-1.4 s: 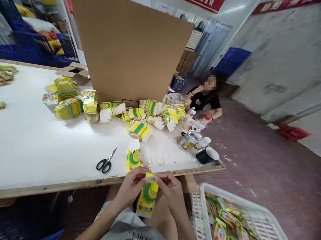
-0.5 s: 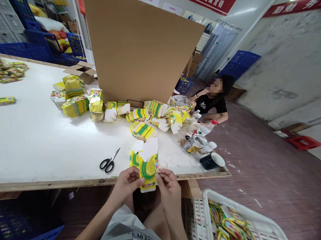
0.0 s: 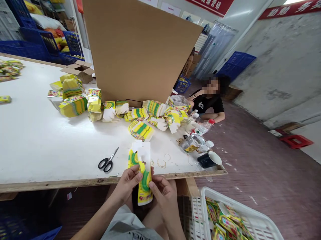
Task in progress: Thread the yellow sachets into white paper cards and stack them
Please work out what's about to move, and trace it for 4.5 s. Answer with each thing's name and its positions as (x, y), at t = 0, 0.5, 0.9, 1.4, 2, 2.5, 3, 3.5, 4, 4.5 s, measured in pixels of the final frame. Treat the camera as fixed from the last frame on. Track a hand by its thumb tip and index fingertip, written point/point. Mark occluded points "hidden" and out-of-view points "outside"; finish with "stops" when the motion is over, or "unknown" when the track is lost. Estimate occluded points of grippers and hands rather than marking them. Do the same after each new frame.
yellow-green paper carton: (145, 181) (148, 183) (150, 197) (149, 189) (152, 194) (233, 213) hidden hidden hidden hidden
yellow-green paper carton: (133, 158) (133, 158) (133, 158) (133, 158) (133, 158) (136, 158) (139, 158) (144, 184) (146, 179) (150, 189)
left hand: (144, 173)/(149, 168) (146, 179)/(144, 162) (149, 189)/(149, 165) (149, 185)/(151, 167) (151, 186)/(152, 171) (133, 162)/(129, 153) (137, 168)/(134, 164) (143, 182)/(152, 170) (146, 175)/(150, 170) (149, 185)/(148, 169)
right hand: (149, 181)/(149, 179) (153, 179)/(157, 165) (159, 175)/(158, 175) (154, 179)/(154, 168) (157, 176)/(156, 172) (216, 198)/(218, 198) (160, 175)/(161, 172) (153, 179)/(152, 177) (151, 181)/(151, 180) (156, 180)/(157, 169)

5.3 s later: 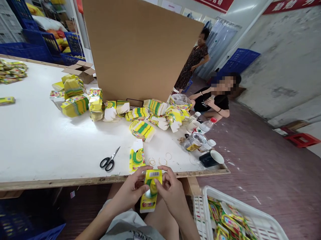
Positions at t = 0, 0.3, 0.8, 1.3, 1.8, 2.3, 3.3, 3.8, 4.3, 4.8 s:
yellow-green paper carton: (151, 190) (150, 190) (192, 190) hidden hidden hidden hidden hidden hidden hidden
yellow-green paper carton: (137, 157) (137, 157) (137, 157) (141, 160) (149, 183) (151, 180) (153, 190) (152, 190) (232, 205) hidden
yellow-green paper carton: hidden hidden hidden hidden (136, 158) (136, 158) (136, 158) (136, 158) (137, 157) (145, 164)
left hand: (151, 186)/(154, 167) (151, 186)/(153, 167) (150, 173)/(146, 158) (139, 167)/(137, 164) (147, 181)/(155, 172) (150, 176)/(146, 162) (151, 186)/(153, 170) (151, 187)/(153, 169) (139, 166)/(133, 154) (141, 172)/(139, 167)
right hand: (155, 179)/(156, 169) (153, 180)/(155, 169) (192, 183)/(193, 180) (165, 175)/(167, 172) (158, 181)/(159, 177) (155, 180)/(157, 179) (159, 179)/(158, 169) (156, 180)/(157, 170) (211, 190)/(217, 188) (156, 171)/(159, 167)

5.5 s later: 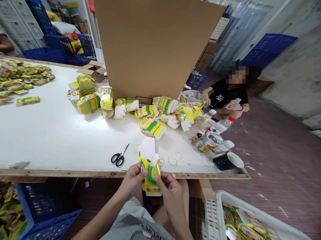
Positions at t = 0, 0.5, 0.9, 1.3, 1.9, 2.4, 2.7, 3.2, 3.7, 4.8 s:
yellow-green paper carton: (150, 174) (154, 192) (146, 182) (132, 167) (123, 165) (139, 180) hidden hidden hidden hidden
yellow-green paper carton: (145, 152) (145, 152) (145, 152) (145, 152) (145, 152) (145, 152) (147, 155) (148, 161) (152, 173) (155, 185)
left hand: (151, 170)/(154, 166) (153, 183)/(152, 169) (146, 177)/(147, 163) (133, 166)/(137, 155) (124, 162)/(127, 152) (142, 171)/(144, 164) (144, 160)/(140, 151) (147, 168)/(142, 168) (148, 171)/(153, 165) (153, 181)/(151, 165)
right hand: (155, 175)/(155, 175) (160, 175)/(159, 172) (160, 168)/(156, 164) (140, 165)/(140, 158) (130, 160)/(131, 153) (145, 163)/(145, 164) unknown

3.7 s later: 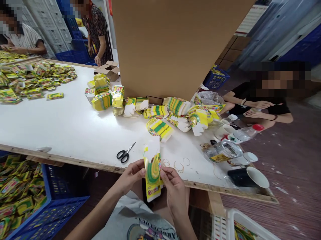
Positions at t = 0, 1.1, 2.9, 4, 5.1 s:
yellow-green paper carton: (152, 175) (154, 187) hidden hidden hidden
yellow-green paper carton: hidden (149, 154) (151, 157) (149, 181) (150, 188)
left hand: (148, 172)/(154, 167) (153, 183)/(153, 167) (146, 163)/(144, 153) (145, 179)/(154, 169) (148, 185)/(146, 165)
right hand: (160, 171)/(160, 169) (161, 170)/(160, 172) (229, 198)/(232, 198) (156, 174)/(156, 170) (158, 176)/(157, 172)

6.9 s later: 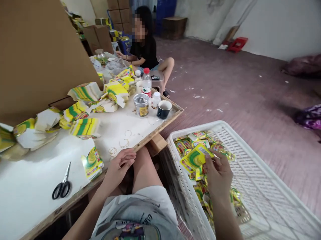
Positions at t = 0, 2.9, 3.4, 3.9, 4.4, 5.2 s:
yellow-green paper carton: (92, 161) (92, 161) (92, 161) (98, 160) (102, 186) (108, 195)
left hand: (134, 159)/(134, 151) (147, 140)/(155, 129) (106, 162)/(102, 152) (101, 176)/(95, 163) (78, 200)/(93, 183) (89, 207)/(88, 185)

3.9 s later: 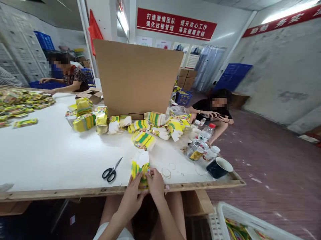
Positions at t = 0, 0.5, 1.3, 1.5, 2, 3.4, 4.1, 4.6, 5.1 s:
yellow-green paper carton: (141, 171) (144, 199) (149, 213) (151, 235) (149, 219) hidden hidden hidden hidden
yellow-green paper carton: hidden (138, 171) (138, 171) (138, 171) (138, 171) (139, 172) (145, 195) (145, 197) (148, 220)
left hand: (143, 188)/(144, 172) (141, 193)/(148, 190) (145, 209)/(143, 187) (149, 226)/(148, 207) (147, 212)/(149, 195) (140, 186)/(145, 179) (141, 194)/(146, 183) (143, 195)/(142, 184) (147, 217)/(146, 200)
right hand: (146, 170)/(147, 170) (151, 191)/(150, 189) (155, 207)/(156, 191) (158, 207)/(154, 212) (158, 206)/(154, 195) (193, 209)/(193, 201) (151, 196)/(152, 193) (149, 202)/(149, 202) (157, 206)/(154, 197)

